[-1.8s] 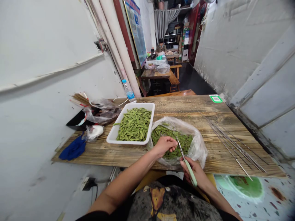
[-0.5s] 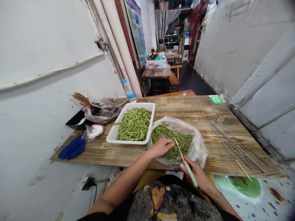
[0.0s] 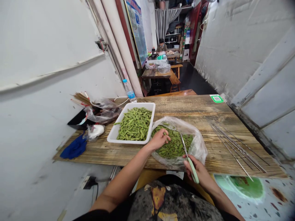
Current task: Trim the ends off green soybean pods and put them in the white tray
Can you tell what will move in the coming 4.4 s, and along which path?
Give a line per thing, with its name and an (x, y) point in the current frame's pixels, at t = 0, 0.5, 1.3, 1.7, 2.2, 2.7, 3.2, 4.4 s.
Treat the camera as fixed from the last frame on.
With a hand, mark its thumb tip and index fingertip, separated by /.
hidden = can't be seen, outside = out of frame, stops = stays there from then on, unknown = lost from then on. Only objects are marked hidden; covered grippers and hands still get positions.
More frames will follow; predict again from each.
green soybean pod: hidden (167, 139) (173, 143) (171, 139) (176, 145) (129, 111) hidden hidden
left hand: (167, 137)/(169, 135) (171, 142)/(171, 143) (176, 146)/(174, 147) (175, 140)/(170, 140) (178, 144)/(173, 144) (131, 111)/(131, 108) (166, 139)/(166, 140) (174, 137)/(169, 137)
right hand: (183, 161)/(181, 158) (183, 161)/(180, 160) (180, 163)/(179, 165) (183, 160)/(179, 160) (180, 160)/(178, 163) (182, 160)/(179, 159) stops

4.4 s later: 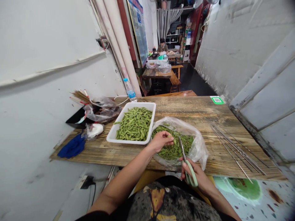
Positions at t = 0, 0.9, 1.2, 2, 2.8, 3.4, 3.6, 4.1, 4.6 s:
green soybean pod: (170, 136) (175, 143) hidden hidden hidden hidden hidden hidden hidden
green soybean pod: hidden hidden hidden (164, 142) (171, 143) (172, 146) (173, 145) (174, 142) (175, 146)
left hand: (175, 138)/(170, 137) (176, 141)/(170, 141) (165, 134)/(165, 132) (167, 145)/(166, 146) (173, 145)/(171, 148) (175, 148)/(172, 152) (176, 147)/(174, 148) (176, 141)/(173, 139) (176, 145)/(175, 143)
right hand: (183, 162)/(179, 160) (181, 161)/(181, 165) (182, 163)/(180, 161) (181, 164)/(179, 163) (179, 167)/(178, 162) (179, 167)/(177, 164) (179, 166)/(177, 166) (184, 161)/(179, 161) (180, 162)/(178, 162)

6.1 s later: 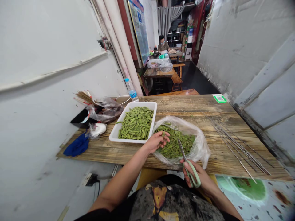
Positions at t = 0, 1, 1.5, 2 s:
left hand: (164, 141)/(167, 136) (172, 138)/(171, 140) (172, 141)/(172, 139) (174, 144)/(173, 144)
right hand: (184, 162)/(181, 162) (184, 163)/(181, 162) (180, 163)/(179, 161) (177, 164)/(177, 164)

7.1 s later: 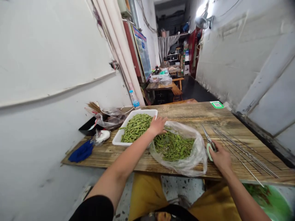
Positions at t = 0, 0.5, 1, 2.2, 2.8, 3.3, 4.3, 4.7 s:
scissors with pale green handles: (210, 142) (208, 142) (208, 141) (209, 143) (209, 142) (204, 150) (190, 177) (187, 175)
clear plastic bag of soybean pods: (178, 148) (179, 147) hidden (180, 144) (180, 144) (179, 144) (177, 141) (177, 141)
left hand: (165, 130)/(165, 117) (169, 131)/(166, 128) unknown

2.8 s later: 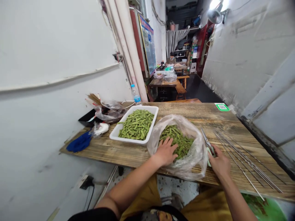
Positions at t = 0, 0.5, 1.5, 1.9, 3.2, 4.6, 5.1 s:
scissors with pale green handles: (208, 145) (203, 154) (184, 182) (182, 180) (186, 176) hidden hidden
green soybean pod: hidden hidden (171, 158) (170, 157) (164, 149) hidden hidden
left hand: (179, 154)/(178, 144) (165, 154)/(171, 152) (171, 158)/(171, 156) (172, 158)/(172, 156) (166, 148)/(163, 147) (173, 154)/(174, 158) (172, 154)/(172, 160)

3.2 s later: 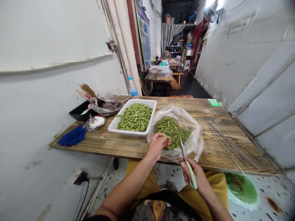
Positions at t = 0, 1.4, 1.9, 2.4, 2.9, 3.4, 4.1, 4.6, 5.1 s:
left hand: (168, 137)/(165, 137) (174, 143)/(174, 147) (173, 143)/(173, 149) (175, 143)/(174, 146) (175, 141)/(169, 142) (174, 140)/(169, 140) (166, 145)/(168, 144) (173, 144)/(174, 144) (176, 143)/(174, 145)

